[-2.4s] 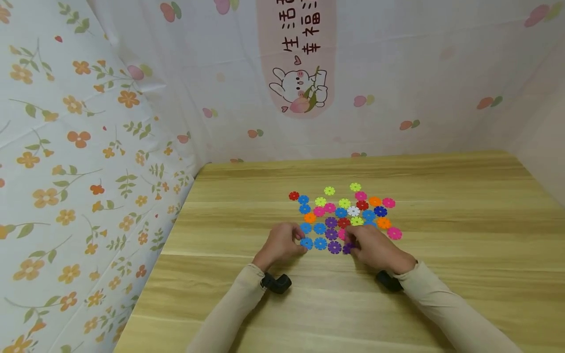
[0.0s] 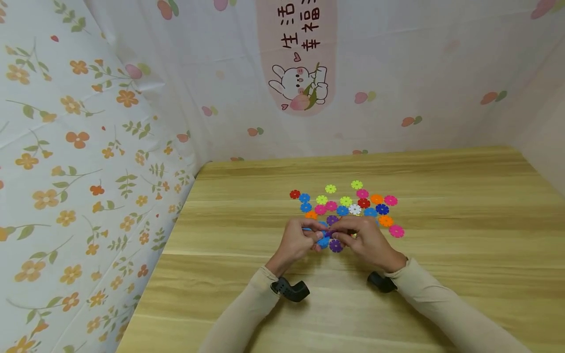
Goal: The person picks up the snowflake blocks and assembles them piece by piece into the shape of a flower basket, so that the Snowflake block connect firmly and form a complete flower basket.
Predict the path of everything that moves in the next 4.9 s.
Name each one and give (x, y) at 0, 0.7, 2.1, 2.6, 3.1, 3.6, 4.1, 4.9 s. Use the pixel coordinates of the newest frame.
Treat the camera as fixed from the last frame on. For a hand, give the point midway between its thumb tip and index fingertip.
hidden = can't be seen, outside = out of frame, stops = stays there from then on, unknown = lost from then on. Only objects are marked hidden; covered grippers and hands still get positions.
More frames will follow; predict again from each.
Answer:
light blue snowflake block: (324, 233) (321, 227) (325, 232) (324, 229) (325, 232) (324, 220) (323, 221) (324, 233)
purple snowflake block: (330, 232) (322, 218) (327, 223) (326, 220) (327, 222) (326, 212) (325, 213) (326, 223)
purple snowflake block: (336, 245) (335, 243) (331, 221) (330, 220) (331, 221) (332, 217) (334, 218) (330, 221)
left hand: (329, 234) (320, 223) (327, 227) (325, 223) (326, 226) (325, 217) (325, 216) (328, 229)
right hand: (334, 234) (334, 247) (335, 225) (337, 222) (335, 226) (332, 225) (335, 218) (334, 232)

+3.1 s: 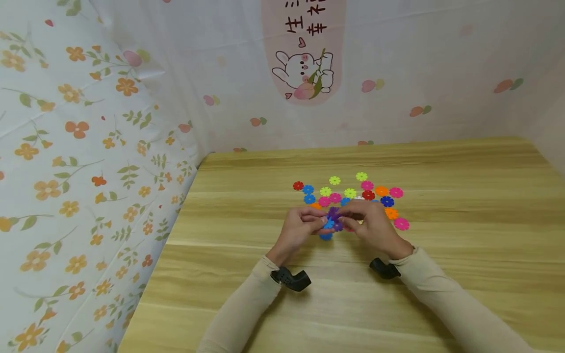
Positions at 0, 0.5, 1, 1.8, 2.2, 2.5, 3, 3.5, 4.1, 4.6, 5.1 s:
light blue snowflake block: (328, 225) (328, 213) (327, 214) (328, 226) (323, 218) (323, 217) (321, 218) (323, 218) (328, 223) (329, 225) (330, 228)
purple snowflake block: (331, 215) (330, 205) (329, 205) (330, 216) (320, 208) (316, 209) (313, 210) (315, 211) (319, 215) (322, 216) (324, 220)
purple snowflake block: (335, 214) (336, 210) (338, 210) (334, 214) (329, 210) (325, 208) (321, 208) (325, 209) (329, 212) (332, 215) (334, 217)
purple snowflake block: (338, 226) (338, 226) (338, 226) (338, 226) (338, 226) (338, 226) (337, 225) (335, 212) (337, 214) stops
left hand: (330, 218) (329, 210) (329, 208) (332, 221) (325, 206) (325, 211) (324, 208) (331, 212) (336, 216) (338, 219) (339, 221)

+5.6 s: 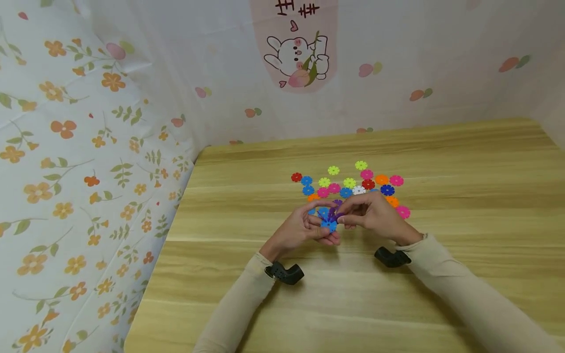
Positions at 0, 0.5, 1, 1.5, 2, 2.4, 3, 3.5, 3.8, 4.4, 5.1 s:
purple snowflake block: (328, 214) (320, 209) (317, 209) (318, 209) (320, 208) (322, 212) (321, 210) (316, 213) (315, 212) (318, 212) (314, 216)
purple snowflake block: (335, 214) (326, 211) (325, 209) (326, 209) (328, 207) (330, 211) (329, 209) (323, 209) (321, 208) (323, 208) (318, 212)
purple snowflake block: (338, 204) (338, 205) (337, 206) (337, 210) (336, 213) (336, 214) (338, 212) (332, 212) (329, 210) (331, 209) (324, 211)
pink snowflake block: (351, 217) (351, 217) (351, 217) (351, 217) (351, 217) (351, 217) (351, 217) (351, 217) (352, 216) (339, 213) (334, 217)
right hand: (342, 217) (335, 210) (340, 210) (340, 211) (339, 216) (341, 220) (349, 215) (351, 220) (351, 221) (341, 219) (354, 217)

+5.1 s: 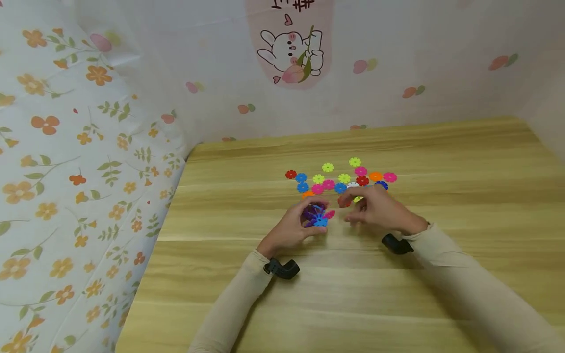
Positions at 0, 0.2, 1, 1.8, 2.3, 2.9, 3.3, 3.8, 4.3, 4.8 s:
pink snowflake block: (329, 214) (318, 213) (328, 209) (328, 210) (322, 208) (322, 207) (324, 202) stops
pink snowflake block: hidden hidden (350, 211) (334, 214) (330, 211) (330, 207) stops
pink snowflake block: (390, 177) (390, 177) (390, 177) (390, 177) (390, 175) (382, 188) (350, 207) (338, 208) stops
left hand: (331, 216) (324, 217) (337, 215) (342, 214) (334, 215) (337, 218) (339, 213) stops
right hand: (349, 214) (381, 208) (351, 216) (339, 221) (396, 176) (385, 193) (356, 209) (346, 215) stops

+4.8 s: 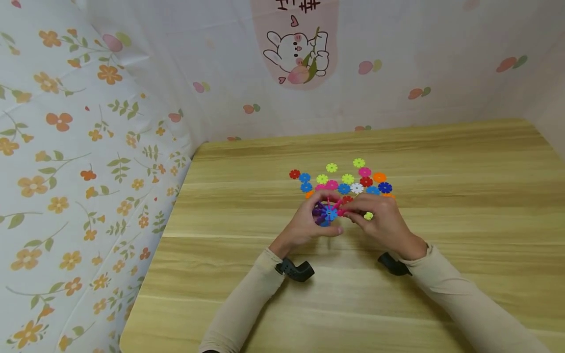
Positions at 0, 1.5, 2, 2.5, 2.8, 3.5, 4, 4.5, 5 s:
light blue snowflake block: (329, 213) (319, 212) (322, 211) (327, 210) (329, 208) (318, 209) (320, 207) (325, 208) (325, 209)
purple snowflake block: (318, 218) (307, 216) (311, 217) (319, 217) (322, 217) (307, 215) (308, 210) (315, 210) (315, 214)
purple snowflake block: (318, 211) (307, 210) (309, 211) (315, 212) (319, 212) (305, 209) (307, 204) (316, 205) (317, 208)
purple snowflake block: (322, 206) (313, 206) (313, 205) (317, 205) (321, 205) (308, 203) (311, 200) (321, 201) (322, 203)
purple snowflake block: (326, 204) (317, 203) (318, 202) (322, 201) (325, 200) (313, 200) (317, 198) (326, 199) (327, 202)
pink snowflake block: (341, 211) (330, 213) (332, 210) (338, 208) (335, 209) (329, 210) (331, 212) (337, 215) (337, 217)
dark blue snowflake block: hidden (381, 213) (359, 219) (338, 211) (337, 212) (326, 215) (324, 218) (329, 220) (330, 223)
orange snowflake block: (388, 198) (388, 198) (388, 198) (388, 198) (388, 198) (391, 199) (388, 200) (349, 202) (345, 205)
left hand: (344, 214) (330, 209) (336, 210) (343, 208) (347, 207) (328, 205) (323, 199) (335, 201) (339, 204)
right hand: (347, 214) (381, 214) (361, 220) (343, 214) (342, 213) (390, 205) (389, 204) (352, 203) (349, 207)

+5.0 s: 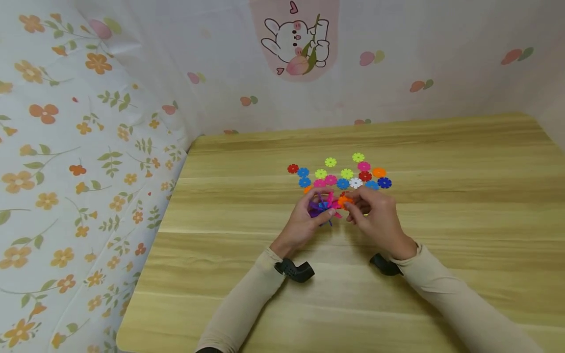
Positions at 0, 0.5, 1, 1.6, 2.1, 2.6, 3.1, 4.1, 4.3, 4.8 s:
purple snowflake block: (313, 211) (304, 205) (304, 204) (313, 201) (314, 199) (314, 200) (311, 193) (323, 194) (325, 194) (328, 189)
purple snowflake block: (315, 204) (308, 200) (311, 198) (319, 195) (322, 195) (323, 196) (320, 190) (333, 195) stops
purple snowflake block: (320, 199) (314, 197) (320, 199) (329, 196) (331, 197) (332, 200) (328, 196) (338, 202) (340, 202) (334, 203)
purple snowflake block: (326, 198) (321, 200) (325, 204) (334, 202) (336, 205) (333, 208) (329, 203) (337, 209) (339, 209) (327, 207)
pink snowflake block: (331, 198) (324, 205) (327, 208) (334, 207) (336, 209) (334, 213) (328, 208) (332, 214) (334, 214) hidden
pink snowflake block: (335, 204) (327, 211) (326, 214) (332, 213) (333, 215) (332, 218) (323, 212) (329, 218) (331, 218) (312, 202)
pink snowflake block: (336, 215) (324, 216) (320, 220) (327, 218) (328, 220) (326, 222) (315, 214) hidden hidden (310, 195)
dark blue snowflake block: (328, 220) (317, 219) (312, 219) (318, 218) hidden hidden hidden (314, 208) (316, 210) (311, 192)
orange snowflake block: (344, 202) (334, 205) (334, 215) (340, 214) (343, 219) (342, 223) (328, 221) (335, 228) (338, 227) (317, 219)
light blue snowflake block: (374, 198) (374, 198) (377, 197) (359, 202) (345, 201) (345, 207) (337, 207) (347, 216) (350, 216) (330, 218)
yellow-green snowflake block: (367, 211) (367, 211) (367, 211) (367, 211) (371, 215) (374, 218) (376, 220) (351, 205) (353, 205) (343, 213)
left hand: (338, 201) (327, 203) (326, 203) (330, 203) (335, 204) (332, 203) (327, 202) (339, 203) (342, 203) (328, 193)
right hand: (348, 204) (364, 195) (379, 199) (360, 204) (345, 201) (351, 202) (373, 223) (350, 199) (352, 199) (349, 207)

